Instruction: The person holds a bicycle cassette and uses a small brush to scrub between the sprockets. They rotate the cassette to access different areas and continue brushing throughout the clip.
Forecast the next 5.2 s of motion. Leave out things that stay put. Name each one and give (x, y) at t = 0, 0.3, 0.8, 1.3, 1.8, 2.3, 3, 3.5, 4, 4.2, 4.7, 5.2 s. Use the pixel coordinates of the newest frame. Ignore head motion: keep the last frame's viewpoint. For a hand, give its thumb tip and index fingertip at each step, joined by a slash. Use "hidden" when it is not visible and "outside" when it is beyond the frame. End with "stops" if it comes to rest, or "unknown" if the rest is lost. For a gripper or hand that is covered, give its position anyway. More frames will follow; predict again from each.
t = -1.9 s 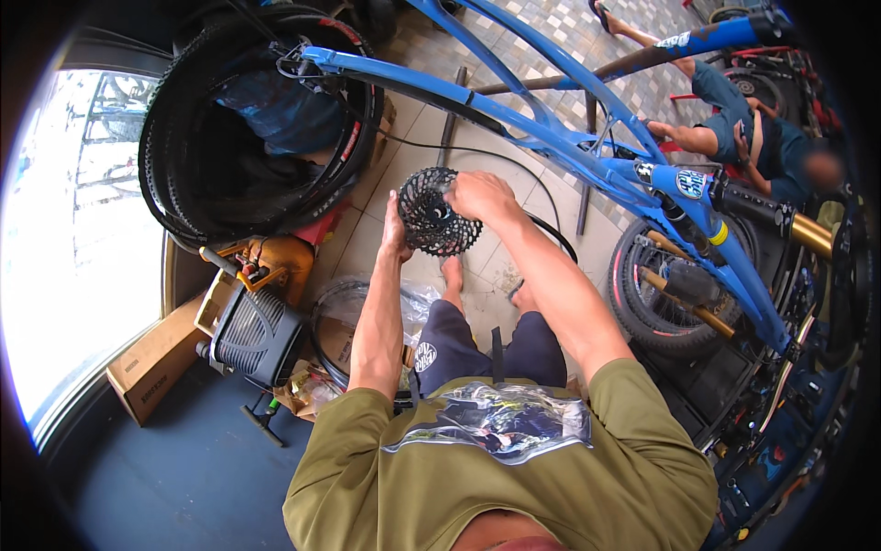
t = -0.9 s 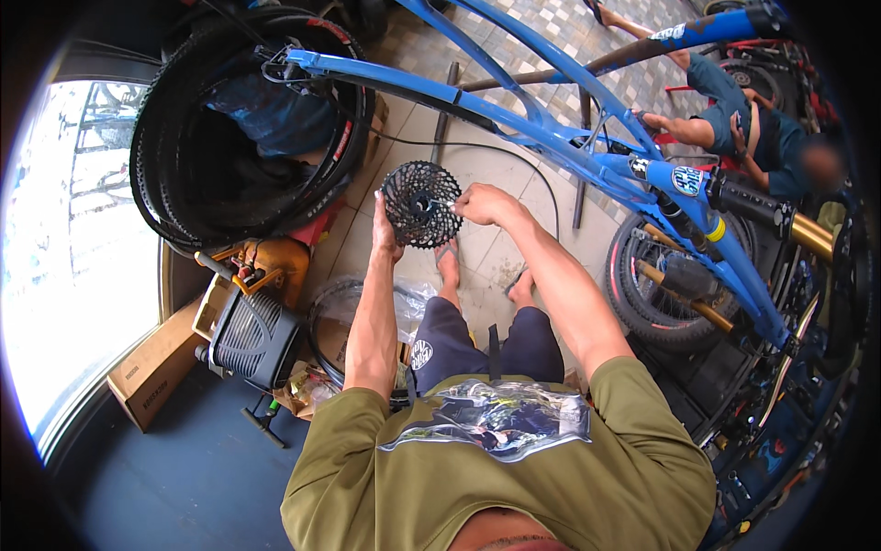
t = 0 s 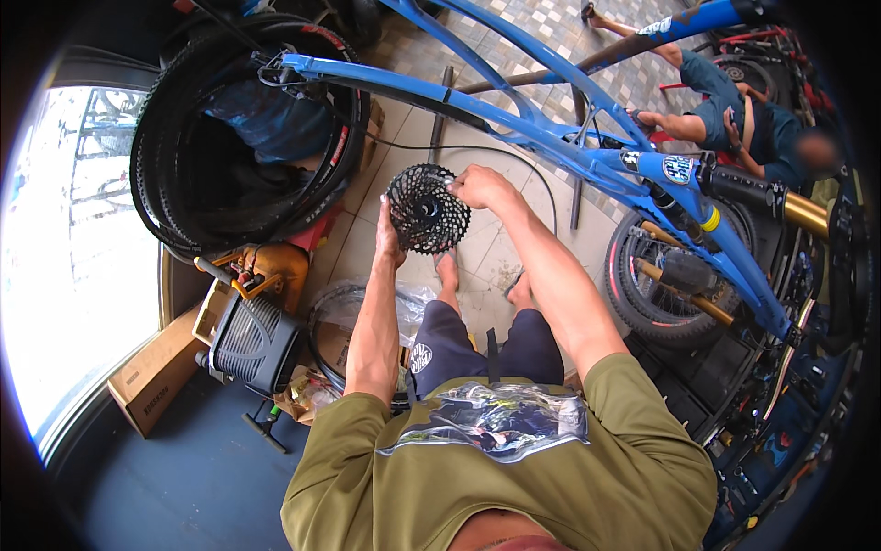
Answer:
black bicycle cassette: (428, 209) (429, 211) (421, 203) (412, 196) (416, 195) (418, 198) (421, 204) (427, 202) (422, 193) (419, 194) (411, 196) (412, 194)
air blow gun with hose: (453, 186) (460, 179) (469, 210) (473, 223) (465, 221) (459, 216) (422, 213) (459, 204) (439, 210) stops
left hand: (382, 196)/(408, 193) (383, 198)/(409, 195) (375, 195)/(398, 190) (365, 193)/(391, 183) (367, 194)/(394, 182) (367, 198)/(397, 185) (380, 198)/(411, 193) (387, 191)/(411, 194) (391, 184)/(403, 183) (379, 185)/(400, 187) (366, 191)/(396, 183) (364, 193)/(399, 180)
right hand: (454, 186)/(463, 185) (453, 184)/(460, 183) (467, 218)/(469, 219) (474, 230)/(480, 229) (460, 233)/(466, 231) (450, 232)/(454, 231) (429, 231)/(438, 228) (455, 216)/(461, 214) (438, 224)/(449, 225) (439, 227)/(447, 228) (439, 223)/(449, 223) (445, 219)/(449, 221)

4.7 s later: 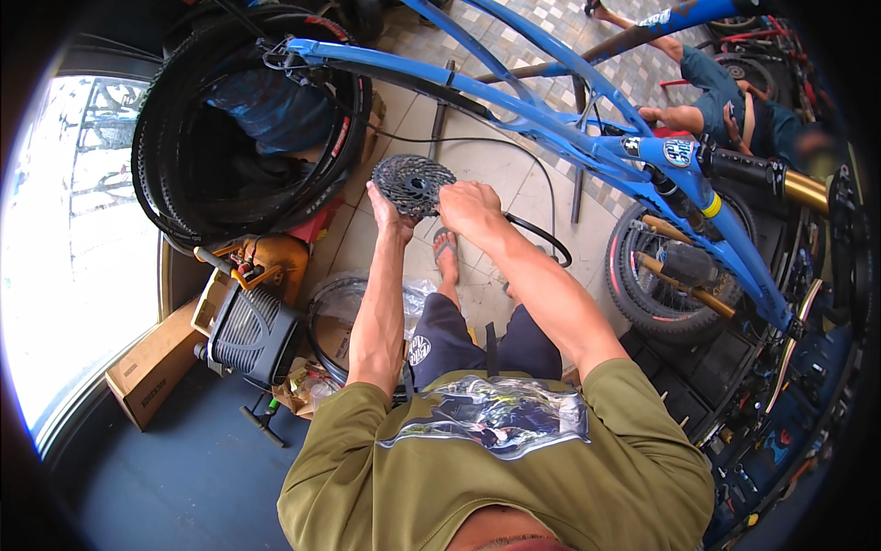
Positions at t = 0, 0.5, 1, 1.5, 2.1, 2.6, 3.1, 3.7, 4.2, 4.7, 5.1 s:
black bicycle cassette: (412, 186) (412, 184) (434, 180) (435, 190) (439, 214) (451, 215) (419, 197) (413, 195) (425, 195) stops
air blow gun with hose: (440, 201) (440, 198) (469, 213) (511, 189) (522, 185) (506, 188) (495, 174) (458, 232) (432, 223) (445, 216) (444, 215)
left hand: (366, 181)/(396, 173) (364, 182)/(399, 170) (388, 163)/(415, 166) (378, 205)/(411, 181) (349, 209)/(404, 195) (427, 202)/(452, 193) (396, 185)/(408, 183) (375, 190)/(397, 199) (391, 181)/(406, 200) (389, 179)/(417, 192) (391, 183)/(407, 205)
right hand: (440, 211)/(450, 211) (445, 207)/(450, 209) (472, 233)/(483, 222) (496, 202)/(489, 192) (494, 203)/(495, 186) (494, 199)/(494, 186) (487, 194)/(505, 185) (460, 241)/(468, 235) (438, 226)/(448, 226) (446, 220)/(455, 221) (444, 218)/(455, 219)

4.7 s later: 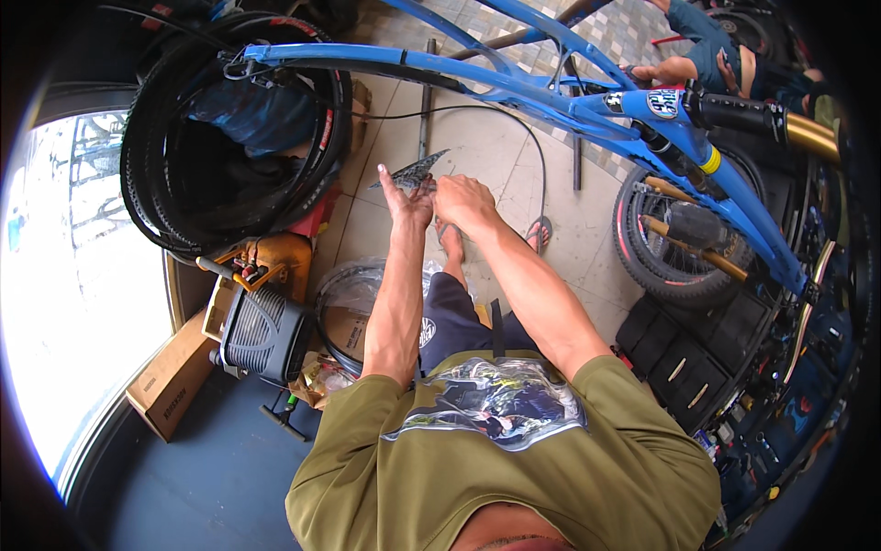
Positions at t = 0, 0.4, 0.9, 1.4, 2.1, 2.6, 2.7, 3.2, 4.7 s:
black bicycle cassette: (414, 174) (415, 174) (413, 169) (437, 167) (456, 225) (416, 228) (388, 233) (391, 212) (383, 197)
air blow gun with hose: (435, 196) (434, 195) (480, 163) (482, 185) (495, 163) (510, 159) (515, 174) (515, 185) (469, 244)
left hand: (375, 165)/(408, 175) (378, 168)/(400, 188) (384, 168)/(399, 185) (425, 195)/(404, 181) (418, 263)/(420, 229) (385, 260)/(397, 227) (362, 267)/(375, 209) (427, 262)/(361, 185) (416, 248)/(356, 178)
right hand: (436, 199)/(446, 200) (434, 198)/(447, 198) (465, 171)/(472, 173) (471, 190)/(467, 192) (491, 196)/(460, 192) (495, 175)/(504, 189) (504, 188)/(521, 195) (516, 202)/(518, 183) (483, 273)/(497, 261)

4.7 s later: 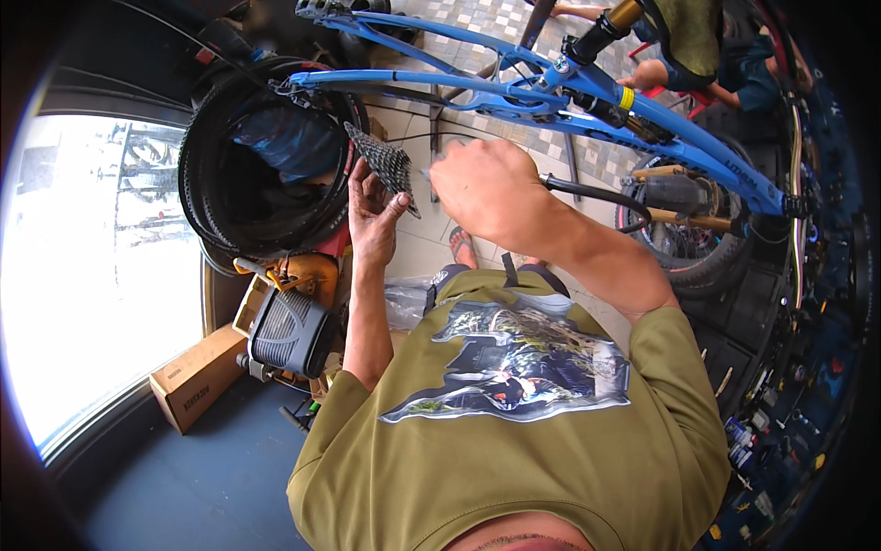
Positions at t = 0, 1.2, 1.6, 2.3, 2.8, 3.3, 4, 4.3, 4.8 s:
black bicycle cassette: (384, 165) (628, 284) (692, 352) (725, 325) (730, 306) (763, 303) (788, 340) (789, 344) (790, 348)
air blow gun with hose: (435, 172) (655, 365) (682, 407) (746, 348) (729, 340) hidden hidden hidden hidden
blue and white spray can: hidden (738, 435) (738, 435) (738, 435) (738, 435) (738, 435) (738, 466) (706, 526) (640, 524)
left hand: (408, 197)/(367, 157) (621, 287)/(634, 272) (691, 351)/(698, 341) (726, 325)/(730, 313) (734, 306)/(734, 297) (771, 300)/(767, 290) (796, 340)/(793, 328) (799, 344)/(796, 333) (797, 350)/(795, 340)
right hand: (446, 190)/(459, 186) (649, 367)/(650, 368) (684, 398)/(682, 400) (743, 345)/(737, 347) (722, 339)/(716, 345) (725, 419)/(725, 444) (736, 452)/(727, 465) (705, 512)/(695, 528) (632, 519)/(627, 528)

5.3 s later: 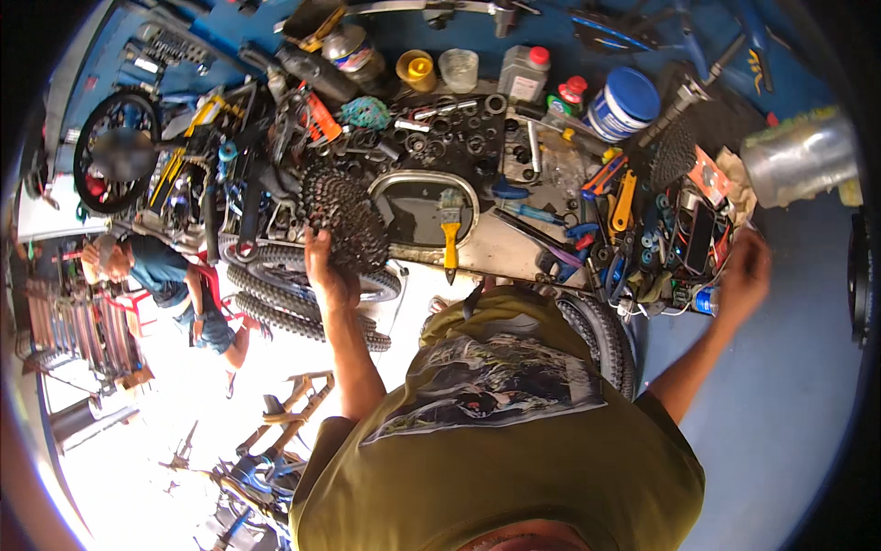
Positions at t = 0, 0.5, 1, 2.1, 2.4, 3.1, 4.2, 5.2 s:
black bicycle cassette: (344, 220) (370, 231) (375, 231) (388, 227) (382, 228) (382, 230) (359, 225) (357, 223)
yellow-handled brush: (450, 238) (450, 249) (455, 245) (449, 220) (449, 220) (461, 224) (451, 242) (466, 212)
left hand: (321, 234)/(319, 211) (344, 235)/(352, 221) (357, 230)/(351, 223) (374, 231)/(362, 226) (368, 234)/(357, 229) (359, 237)/(353, 230) (350, 238)/(343, 229) (357, 250)/(341, 216)
right hand: (734, 243)/(738, 234) (471, 227)/(444, 227) (468, 224)/(449, 226) (427, 216)/(429, 208) (430, 220)/(432, 213) (441, 225)/(437, 215) (435, 242)/(429, 230) (452, 219)/(443, 202)

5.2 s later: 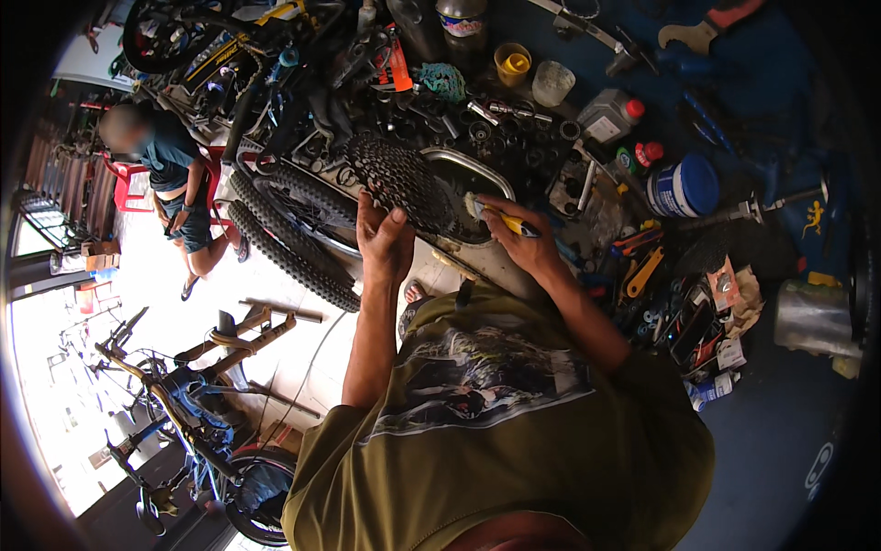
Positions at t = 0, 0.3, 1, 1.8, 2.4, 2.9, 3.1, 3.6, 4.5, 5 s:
black bicycle cassette: (399, 183) (397, 194) (421, 201) (422, 200) (406, 202) (408, 205) (412, 206) (414, 199) (420, 204) (424, 207)
yellow-handled brush: (504, 218) (497, 229) (488, 213) (500, 225) (494, 231) (493, 234) (491, 232) (496, 224) (506, 210) (494, 229)
left hand: (389, 211)/(385, 170) (344, 192)/(377, 164) (422, 203)/(402, 199) (421, 207)/(404, 204) (412, 213)/(397, 194) (413, 212)/(397, 212) (413, 215)/(399, 212) (412, 217)/(402, 193) (427, 220)/(402, 201) (434, 225)/(407, 204)
right hand: (486, 218)/(484, 199) (487, 229)/(497, 212) (465, 198)/(465, 194) (472, 206)/(470, 199) (466, 212)/(464, 204) (464, 216)/(461, 207) (465, 217)/(462, 208) (468, 213)/(467, 202) (477, 202)/(480, 196) (473, 217)/(472, 209)

